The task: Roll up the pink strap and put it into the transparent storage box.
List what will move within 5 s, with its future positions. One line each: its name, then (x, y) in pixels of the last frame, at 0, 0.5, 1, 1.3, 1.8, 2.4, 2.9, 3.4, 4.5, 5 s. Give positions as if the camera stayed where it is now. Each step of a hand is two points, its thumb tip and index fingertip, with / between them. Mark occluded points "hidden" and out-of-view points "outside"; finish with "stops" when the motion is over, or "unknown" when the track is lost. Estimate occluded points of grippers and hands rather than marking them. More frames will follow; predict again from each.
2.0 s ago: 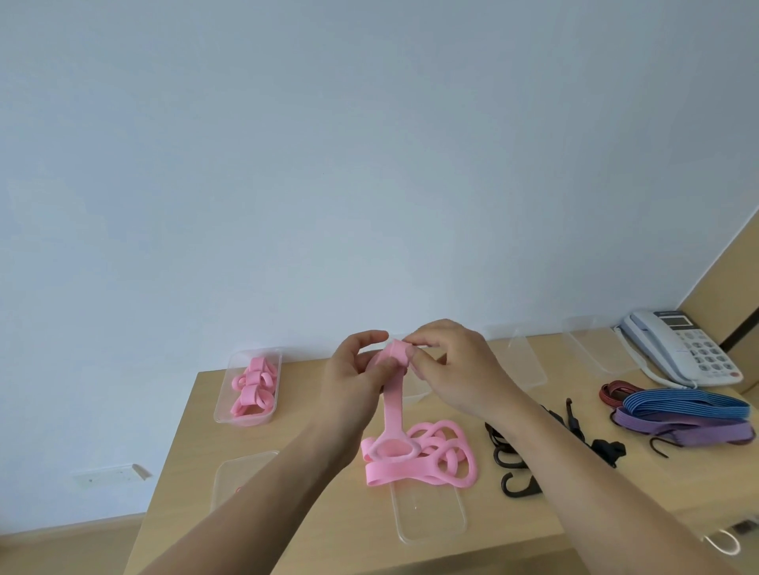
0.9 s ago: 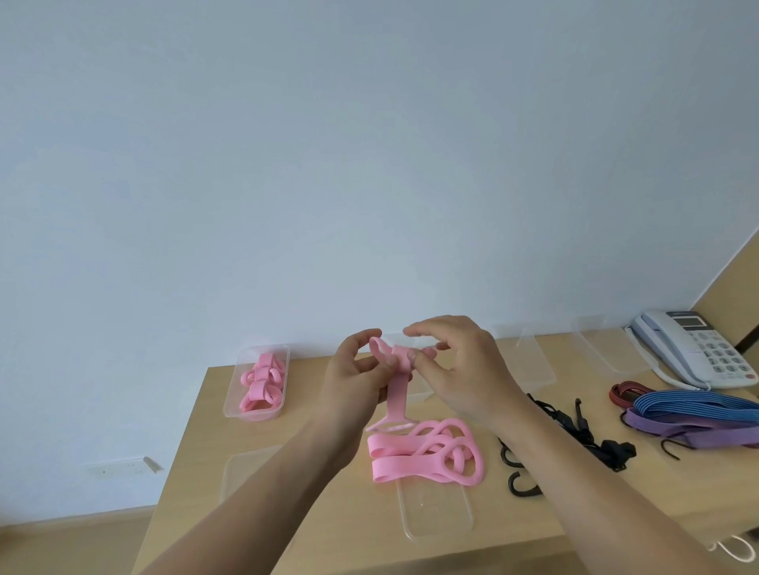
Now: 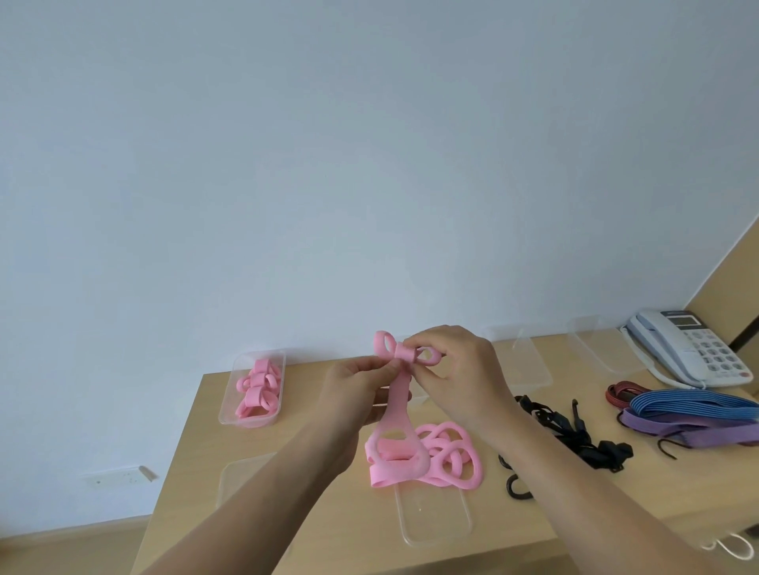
pink strap with loop handles: (400, 379) (397, 380) (395, 376) (388, 378) (373, 390) (375, 411) (397, 381) (391, 369) stops
pink strap with loop handles: (432, 473) (432, 473) (432, 473) (432, 473) (432, 473) (432, 473) (432, 473) (432, 473) (441, 465) (414, 388)
left hand: (401, 364)/(412, 371) (395, 374)/(398, 356) (386, 375)/(394, 375) (389, 364)/(375, 356) (366, 394)/(365, 374) (368, 413)/(377, 413) (397, 380)/(399, 376) (380, 372)/(377, 372) (429, 478)/(428, 459) (417, 389)/(423, 391)
right hand: (409, 360)/(405, 355) (406, 357)/(400, 341) (399, 364)/(400, 347) (386, 370)/(389, 356) (375, 376)/(365, 371) (365, 412)/(372, 404) (402, 392)/(404, 376) (404, 369)/(394, 356) (472, 457)/(466, 442) (459, 357)/(453, 346)

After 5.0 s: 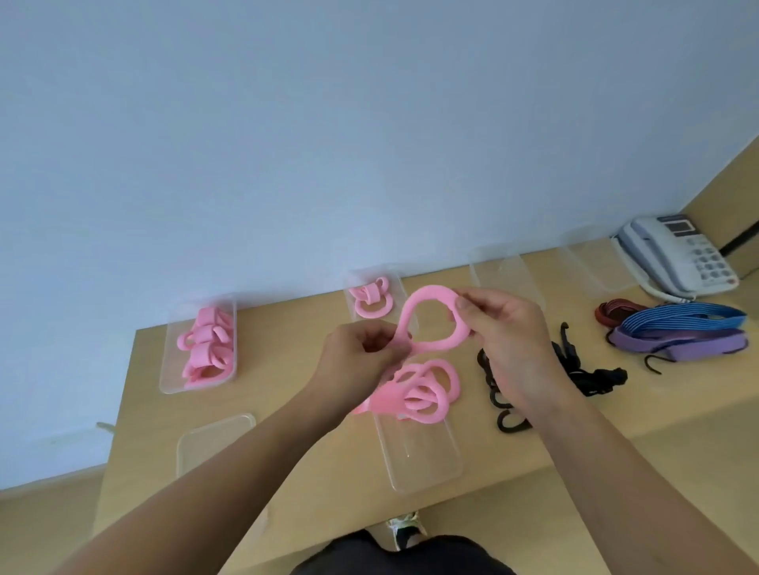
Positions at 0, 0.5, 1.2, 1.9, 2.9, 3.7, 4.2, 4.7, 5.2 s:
pink strap with loop handles: (401, 346) (377, 367) (431, 318) (435, 298) (436, 305) (425, 308) (434, 317) (434, 312) (443, 317)
left hand: (404, 344)/(411, 347) (418, 301)/(428, 279) (423, 277)/(427, 261) (428, 269)/(432, 264) (435, 298)/(416, 258) (430, 285)/(410, 253) (453, 283)/(407, 238) (435, 290)/(416, 271) (448, 278)/(452, 280)
right hand: (455, 303)/(448, 290) (437, 291)/(437, 288) (450, 263)/(438, 237) (445, 254)/(440, 252) (451, 262)/(434, 245) (447, 264)/(432, 257) (459, 261)/(445, 256) (454, 272)/(445, 272) (460, 273)/(447, 270)

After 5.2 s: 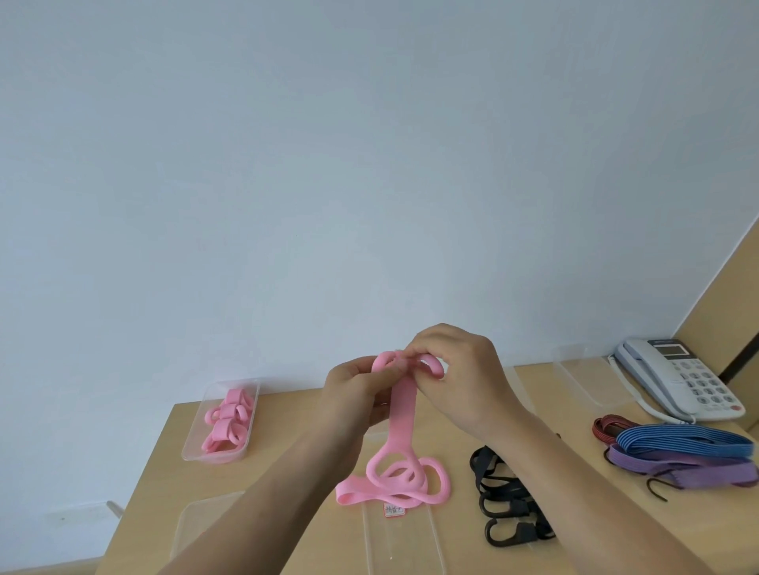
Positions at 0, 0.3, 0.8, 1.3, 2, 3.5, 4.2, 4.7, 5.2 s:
pink strap with loop handles: (402, 394) (398, 386) (399, 379) (400, 384) (400, 385) (397, 388) (347, 406) (336, 426) (366, 404)
left hand: (404, 363)/(413, 368) (393, 358)/(412, 364) (401, 364)/(404, 357) (400, 371)/(399, 353) (400, 370)/(396, 355) (392, 388)/(407, 384) (350, 423)/(359, 408) (350, 435)/(359, 428) (383, 407)/(374, 405)
right hand: (419, 362)/(407, 359) (410, 363)/(395, 354) (423, 352)/(408, 346) (415, 352)/(401, 344) (418, 370)/(404, 356) (411, 361)/(402, 357) (363, 400)/(356, 390) (358, 438)/(344, 428) (384, 429)/(374, 408)

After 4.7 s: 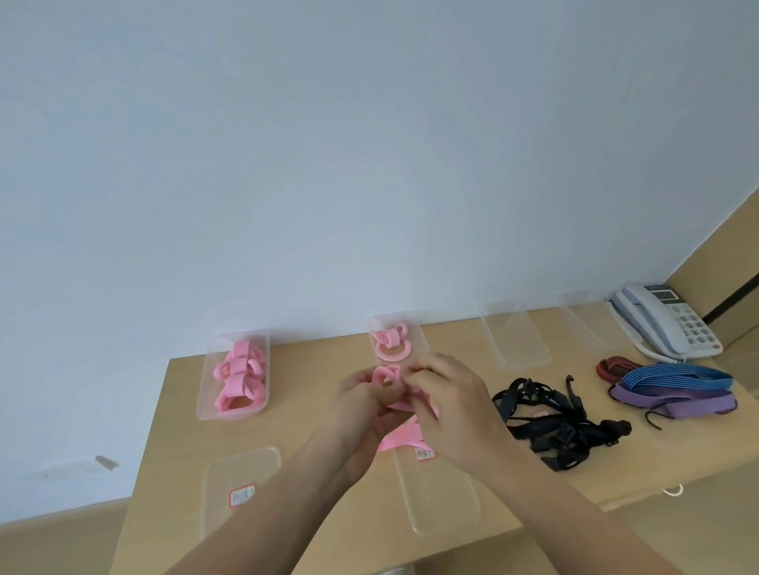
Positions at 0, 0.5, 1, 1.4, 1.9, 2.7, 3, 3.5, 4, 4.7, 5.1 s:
pink strap with loop handles: (391, 384) (402, 357) (393, 349) (394, 350) (406, 359) stops
pink strap with loop handles: (406, 435) (406, 435) (406, 435) (406, 435) (429, 431) (420, 377) (414, 373) (434, 381) (442, 353) (467, 352) (472, 360)
left hand: (403, 392)/(408, 384) (421, 359)/(407, 357) (373, 353)/(366, 349) (378, 357)/(370, 351) (412, 419)/(407, 413) (421, 364)/(412, 375) (427, 331)/(419, 345) (432, 312)/(435, 303) (435, 312)/(442, 305) (484, 287)/(464, 321) (471, 319)/(463, 307)
right hand: (413, 395)/(399, 386) (420, 380)/(410, 360) (412, 367)/(405, 346) (402, 364)/(395, 338) (459, 403)/(460, 397) (457, 317)/(452, 310) (460, 284)/(451, 279) (446, 309)/(439, 297) (468, 303)/(454, 280) (478, 301)/(484, 312) (484, 302)/(475, 293)

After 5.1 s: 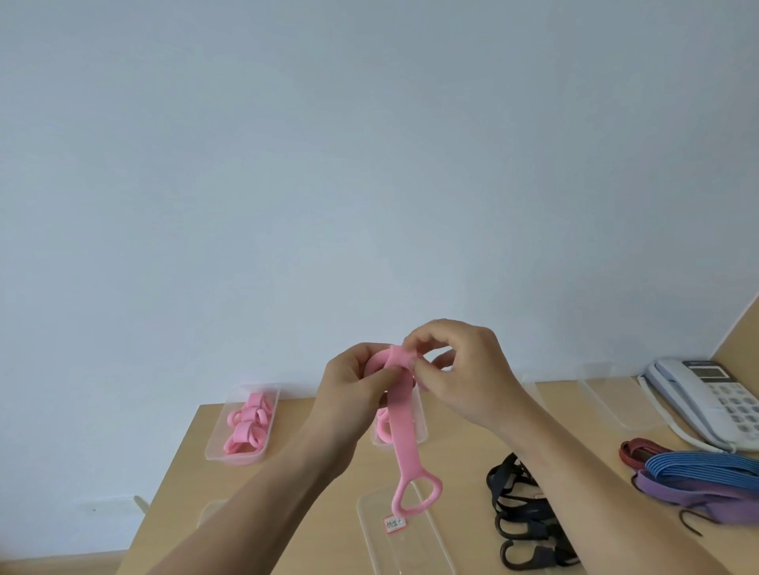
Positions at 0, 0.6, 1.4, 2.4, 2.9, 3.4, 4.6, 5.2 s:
pink strap with loop handles: (401, 409) (390, 414) (393, 427) (399, 416) (391, 413) (386, 424) (339, 418) (342, 422)
left hand: (399, 371)/(402, 362) (399, 370)/(389, 349) (401, 391)/(387, 365) (398, 406)/(407, 391) (393, 400)/(385, 383) (384, 413)/(376, 381) (336, 407)/(355, 408) (335, 446)/(354, 419)
right hand: (414, 358)/(401, 349) (411, 366)/(396, 357) (411, 382)/(402, 388) (413, 382)/(401, 367) (401, 387)/(396, 384) (395, 406)/(387, 400) (368, 408)/(355, 401) (352, 421)/(347, 404)

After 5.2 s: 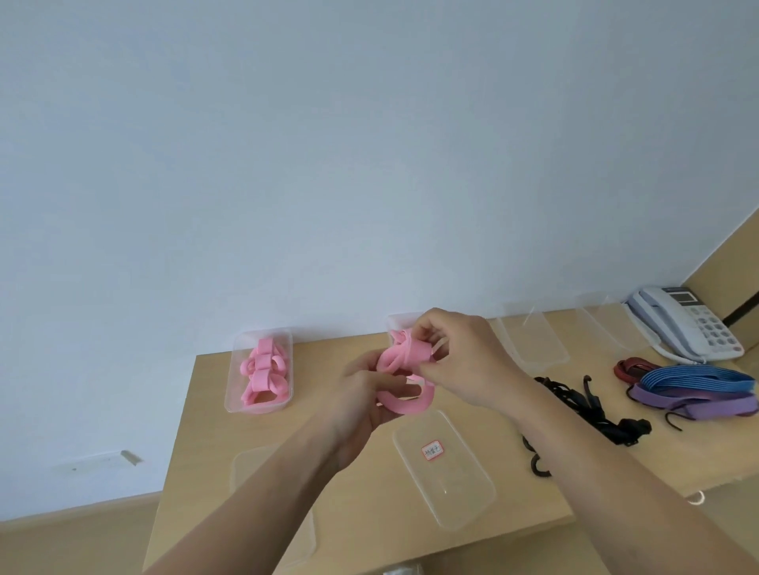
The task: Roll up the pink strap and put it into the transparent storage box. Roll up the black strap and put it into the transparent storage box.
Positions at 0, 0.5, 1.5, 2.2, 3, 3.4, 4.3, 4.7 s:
pink strap with loop handles: (406, 366) (415, 353) (417, 364) stops
black strap with hooks: (605, 432) (605, 432) (605, 432) (606, 404) (693, 427) outside outside outside
left hand: (403, 392)/(413, 362) (417, 365)/(427, 353) (397, 365)/(392, 353) (456, 422)/(460, 403) (559, 458)/(551, 443) (626, 389)/(626, 384) (720, 281)/(724, 299) outside/(756, 290)
right hand: (417, 364)/(414, 347) (422, 380)/(414, 359) (416, 366)/(415, 364) (535, 446)/(531, 441) (577, 471)/(563, 462) (643, 381)/(641, 366) (739, 260)/(741, 236) (716, 266)/(704, 250)

